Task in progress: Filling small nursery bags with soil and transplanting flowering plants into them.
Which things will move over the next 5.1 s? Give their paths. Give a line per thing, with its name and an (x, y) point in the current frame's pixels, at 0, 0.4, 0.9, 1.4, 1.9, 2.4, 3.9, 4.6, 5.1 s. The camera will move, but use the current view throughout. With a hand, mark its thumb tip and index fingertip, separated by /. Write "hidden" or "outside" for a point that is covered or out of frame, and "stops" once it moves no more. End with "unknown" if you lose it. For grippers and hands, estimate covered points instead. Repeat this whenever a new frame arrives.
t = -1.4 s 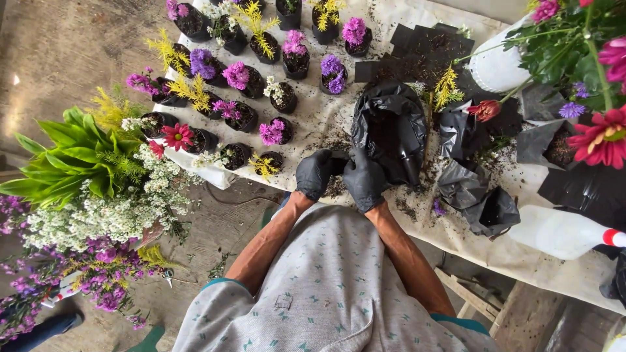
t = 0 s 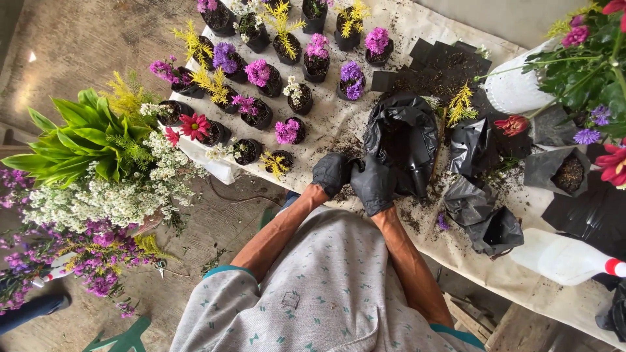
metal garden trowel with black handle: (418, 156) (418, 156) (418, 156) (418, 156) (417, 153) (435, 170) (414, 168) (417, 157) (418, 164)
left hand: (358, 168)/(351, 169) (358, 171)/(350, 175) (356, 172)/(351, 171) (353, 166)/(349, 159) (368, 162)/(371, 154) (378, 156)/(362, 131) (391, 125)/(395, 123) (374, 136)/(365, 119) (347, 163)/(344, 155)
right hand: (353, 167)/(358, 167) (356, 167)/(357, 163) (359, 167)/(359, 164) (367, 162)/(370, 158) (411, 188)/(422, 178) (453, 194)/(455, 184) (418, 202)/(423, 185) (422, 192)/(430, 180) (426, 199)/(434, 188)

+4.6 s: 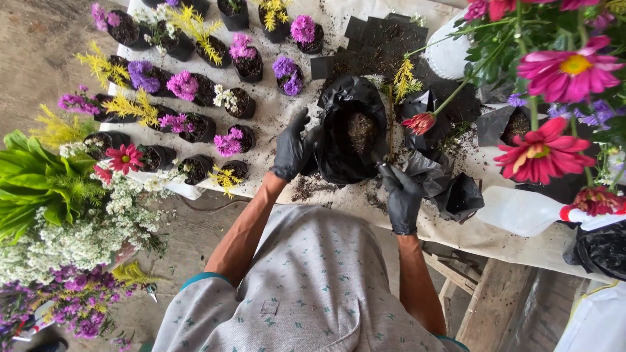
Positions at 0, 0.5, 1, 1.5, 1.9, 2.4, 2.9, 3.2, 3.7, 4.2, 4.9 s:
small black nursery bag: (310, 162) (303, 158) (309, 160) (351, 138) (355, 142) (352, 146) (352, 143) (353, 139) (343, 137) (348, 135) (336, 136)
metal garden trowel with black handle: (370, 142) (372, 149) (379, 150) (411, 150) (386, 158) (380, 151) (377, 149) (383, 146) (376, 142) (382, 151) (365, 138)
left hand: (320, 130)/(309, 113) (303, 160)/(299, 151) (305, 159)/(304, 154) (363, 135)/(363, 131) (358, 134)/(358, 132) (353, 136)/(355, 130) (349, 137)/(351, 131) (347, 141)/(349, 136) (337, 139)/(336, 135) (356, 120)/(350, 122) (330, 127)/(330, 123)
right hand: (380, 177)/(386, 163) (385, 183)/(391, 170) (393, 185)/(400, 171) (427, 184)/(438, 174) (411, 186)/(412, 173) (401, 173)/(404, 162) (394, 170)/(396, 160) (409, 169)/(408, 155) (402, 170)/(393, 149) (391, 176)/(396, 166) (370, 161)/(378, 146)

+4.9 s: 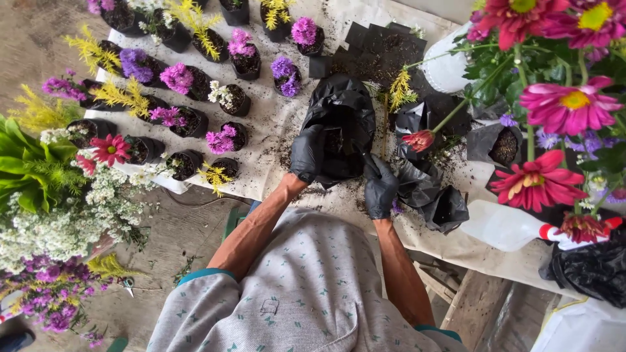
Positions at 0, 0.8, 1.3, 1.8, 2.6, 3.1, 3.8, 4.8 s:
small black nursery bag: (333, 141) (329, 127) (332, 131) (329, 129) (325, 126) (326, 138) (329, 136) (332, 132)
metal garden trowel with black handle: (360, 145) (370, 134) (356, 137) (363, 138) (352, 132) (350, 140) (350, 130) (358, 134)
left hand: (326, 131)/(326, 127) (326, 124)/(325, 118) (326, 126)/(326, 119) (319, 132)/(318, 124) (319, 121)/(320, 112) (318, 126)/(323, 123) (320, 126)/(323, 123) (331, 131)/(331, 128)
right hand: (364, 168)/(372, 154) (386, 176)/(394, 165) (378, 173)/(382, 159) (385, 171)/(389, 156) (357, 158)/(365, 147) (361, 157)/(366, 146) (361, 155)/(366, 145) (378, 159)/(385, 147)

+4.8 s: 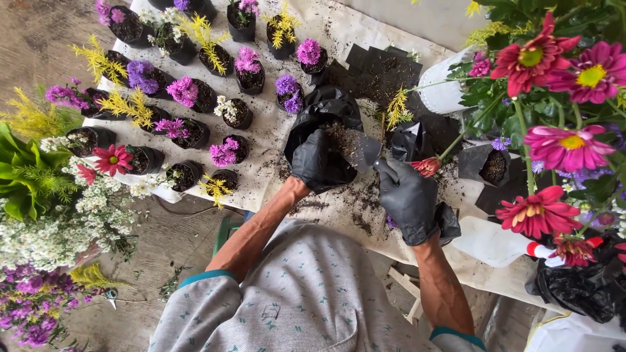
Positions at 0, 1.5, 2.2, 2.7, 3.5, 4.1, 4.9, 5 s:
small black nursery bag: (333, 147) (323, 143) (322, 144) (324, 145) (324, 145) (328, 144) (284, 178) (284, 178)
metal garden trowel with black handle: (358, 150) hidden hidden hidden hidden hidden (342, 159) (342, 159)
left hand: (332, 145)/(332, 142) (314, 153)/(311, 151) (314, 140)/(311, 131) (318, 145)/(317, 138) (320, 135)/(319, 131) (320, 136)/(318, 137) (276, 177)/(276, 175) (276, 175)/(273, 174)
right hand: (377, 174)/(384, 163) (325, 149)/(331, 149) (331, 153)/(331, 150) (337, 146)/(337, 147) (333, 146)/(336, 151) (339, 144)/(340, 149) (294, 176)/(298, 177) (303, 173)/(304, 171)

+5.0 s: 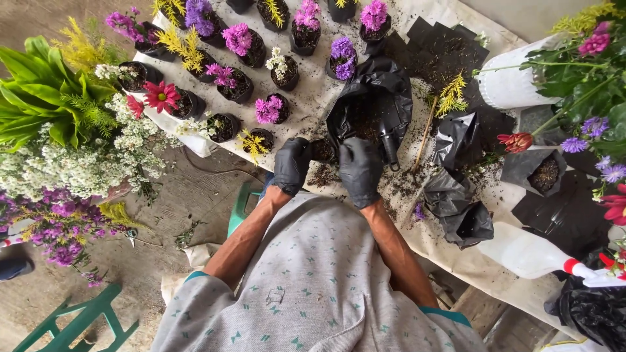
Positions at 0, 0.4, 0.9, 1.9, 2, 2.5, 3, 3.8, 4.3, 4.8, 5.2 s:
metal garden trowel with black handle: (386, 140) (387, 138) (387, 120) (398, 145) (394, 145) (371, 133) (382, 127) (352, 165) (340, 158) stops
left hand: (315, 146)/(312, 144) (328, 151)/(317, 138) (321, 144)/(320, 142) (334, 151)/(323, 133) (331, 150)/(322, 135) (329, 148)/(324, 145) (329, 142)/(323, 146) (323, 152)/(317, 153) (319, 151)/(317, 156) (317, 148)/(317, 145) (320, 151)/(320, 147)
right hand: (343, 148)/(345, 146) (385, 163)/(399, 155) (393, 143)/(399, 138) (411, 172)/(420, 160) (410, 173)/(420, 161) (375, 150)/(382, 143) (392, 159)/(402, 149) (385, 189)/(390, 176) (370, 183)/(372, 172) (367, 185)/(367, 173) (372, 189)/(371, 175)

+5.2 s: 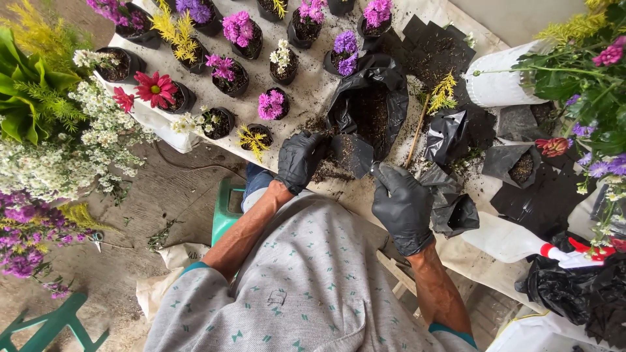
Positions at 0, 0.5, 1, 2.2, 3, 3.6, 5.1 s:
metal garden trowel with black handle: (353, 154) (350, 152) (355, 152) (355, 148) (348, 162) (367, 150) (390, 105)
left hand: (326, 146)/(326, 142) (305, 160)/(300, 155) (316, 143)/(311, 144) (317, 144)/(314, 146) (319, 143)/(316, 146) (325, 142)/(316, 135) (331, 144)/(324, 134)
right hand: (382, 184)/(381, 170) (376, 180)/(374, 168) (384, 181)/(382, 169) (376, 176)/(377, 165) (374, 192)/(375, 181) (397, 180)/(398, 166) (390, 138)/(400, 129)

